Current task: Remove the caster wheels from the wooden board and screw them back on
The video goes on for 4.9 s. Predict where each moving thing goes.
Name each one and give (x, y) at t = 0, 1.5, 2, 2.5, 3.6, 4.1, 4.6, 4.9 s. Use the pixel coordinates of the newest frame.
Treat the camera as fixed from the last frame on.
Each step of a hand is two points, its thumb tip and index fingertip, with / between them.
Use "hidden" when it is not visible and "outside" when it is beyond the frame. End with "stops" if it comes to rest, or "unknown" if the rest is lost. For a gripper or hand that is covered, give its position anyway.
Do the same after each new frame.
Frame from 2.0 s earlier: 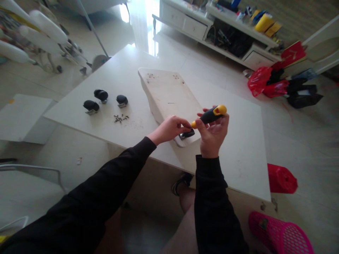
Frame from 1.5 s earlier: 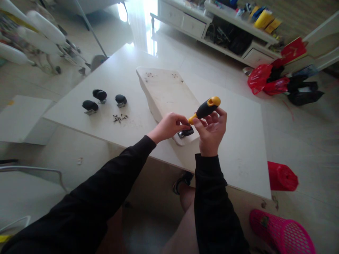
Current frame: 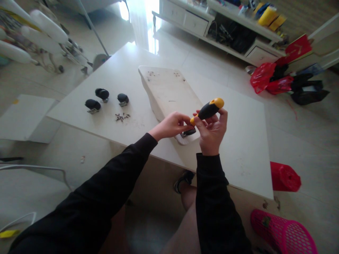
yellow and black screwdriver: (204, 113) (202, 110) (206, 113) (207, 111) (236, 116) (234, 114) (232, 112) (228, 111)
small dark screw: hidden hidden hidden hidden (180, 130) (181, 129) (122, 109) (124, 115)
left hand: (194, 129)/(192, 130) (192, 130)/(191, 128) (192, 130)/(192, 128) (191, 128)/(192, 129) (178, 132)/(181, 133) (180, 129)/(180, 130) (123, 110)/(121, 111) (127, 114)/(124, 114)
right hand: (192, 118)/(210, 108) (193, 118)/(211, 107) (194, 117)/(215, 109) (195, 117)/(213, 107) (226, 115)/(251, 113) (224, 114)/(248, 112) (224, 112)/(244, 112) (220, 110)/(241, 110)

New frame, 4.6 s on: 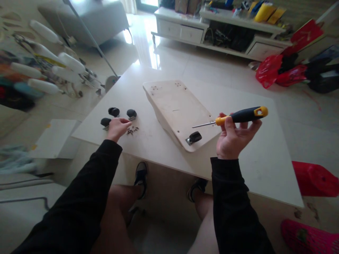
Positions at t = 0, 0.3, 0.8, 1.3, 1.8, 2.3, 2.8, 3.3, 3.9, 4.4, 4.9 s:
yellow and black screwdriver: (235, 117) (231, 116) (231, 115) (225, 118) (205, 117) (207, 116) (210, 119) (212, 119) (210, 116) stops
left hand: (132, 124)/(131, 125) (136, 127)/(133, 128) (182, 145)/(186, 136) (186, 148)/(192, 137) (187, 145)/(192, 136) (186, 141)/(190, 136) (184, 133)/(190, 130) (188, 129)/(194, 129) (198, 132)/(202, 133) stops
right hand: (226, 118)/(248, 115) (222, 116)/(244, 114) (223, 115)/(241, 115) (217, 118)/(233, 115) (195, 121)/(212, 111) (197, 120)/(214, 112) (199, 122)/(217, 117) (200, 122)/(222, 115) (202, 121)/(219, 112) stops

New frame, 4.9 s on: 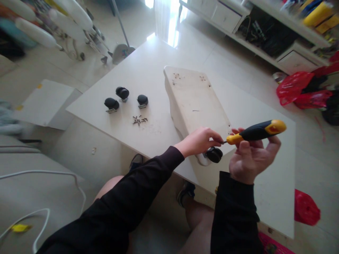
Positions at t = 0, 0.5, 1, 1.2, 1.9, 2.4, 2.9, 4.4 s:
yellow and black screwdriver: (248, 134) (248, 133) (255, 138) (258, 141) (257, 138) (251, 132) (266, 137) (295, 164)
small dark screw: hidden hidden hidden hidden hidden hidden (212, 143) (140, 108)
left hand: (221, 145)/(224, 146) (223, 146)/(224, 146) (223, 146)/(225, 147) (224, 148)/(225, 148) (223, 147)/(226, 146) (222, 146)/(225, 145) (210, 142)/(215, 142) (140, 109)/(139, 112)
right hand: (239, 140)/(264, 133) (238, 139)/(259, 130) (236, 137)/(262, 130) (238, 135)/(272, 136) (240, 134)/(270, 135) (238, 136)/(263, 132) (250, 135)/(285, 140) (299, 164)/(299, 160)

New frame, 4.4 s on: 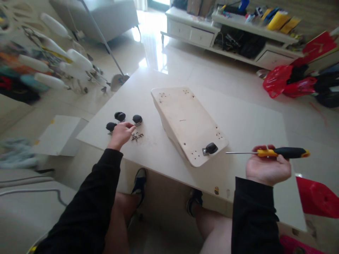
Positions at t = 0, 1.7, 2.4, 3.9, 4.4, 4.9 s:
yellow and black screwdriver: (273, 152) (151, 117) (199, 120) (209, 163) (245, 132) (247, 157)
pale wooden board: (188, 123) (188, 123) (188, 123) hidden (191, 129) (197, 133)
black caster wheel: (210, 149) (150, 122) stops
left hand: (135, 127)/(135, 129) (114, 118)/(107, 112) (153, 135)/(152, 131) unknown
right hand: (275, 152)/(277, 148) (148, 125)/(153, 119) (189, 122)/(194, 121) (198, 165)/(200, 159) (242, 127)/(244, 128) (242, 145)/(242, 149)

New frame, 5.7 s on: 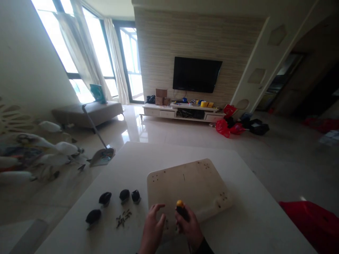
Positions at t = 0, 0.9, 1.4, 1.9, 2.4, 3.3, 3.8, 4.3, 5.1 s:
yellow and black screwdriver: (181, 212) (187, 211) (201, 200) (187, 207) (185, 225) (193, 213) (197, 207) (195, 202) (195, 204)
black caster wheel: (136, 197) (136, 197) (136, 197) (136, 197) (136, 197) (137, 196) (164, 219) (163, 220) (165, 221)
left hand: (164, 214)/(166, 207) (178, 208)/(177, 209) (169, 205)/(170, 204) (137, 198)/(138, 196) (132, 202)/(130, 195) (144, 196)/(137, 189) (169, 225)/(166, 212) (159, 229)/(169, 215) (163, 227)/(167, 216)
right hand: (175, 211)/(176, 209) (178, 212)/(181, 209) (196, 196)/(196, 192) (182, 208)/(183, 198) (184, 237)/(176, 226) (190, 218)/(187, 204) (191, 203)/(191, 194) (189, 199)/(189, 191) (189, 198)/(189, 192)

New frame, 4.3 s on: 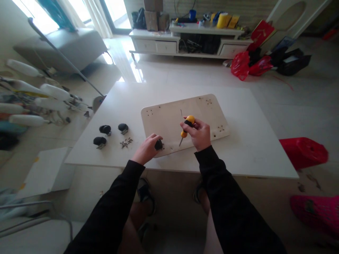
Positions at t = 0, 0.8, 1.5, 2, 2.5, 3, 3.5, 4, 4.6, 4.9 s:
yellow and black screwdriver: (186, 127) (186, 128) (187, 128) (187, 128) (187, 128) (186, 128) (187, 126) (195, 122) (201, 131) (200, 130)
small dark screw: hidden hidden hidden hidden hidden hidden (130, 140) (145, 133) (166, 147) (166, 146)
left hand: (155, 149)/(163, 141) (158, 149)/(162, 142) (158, 148)/(161, 142) (159, 148)/(161, 142) (161, 150)/(163, 139) (128, 133)/(128, 132) (130, 138)/(130, 139) (144, 133)/(143, 134) (165, 148)/(163, 139) (165, 147)/(163, 138)
right hand: (179, 123)/(182, 118) (180, 122)/(182, 119) (180, 123)/(182, 121) (180, 123)/(183, 123) (180, 123)/(182, 123) (179, 124)/(182, 120) (180, 122)/(183, 119) (197, 113)/(199, 110) (212, 122)/(208, 118) (210, 121)/(207, 118)

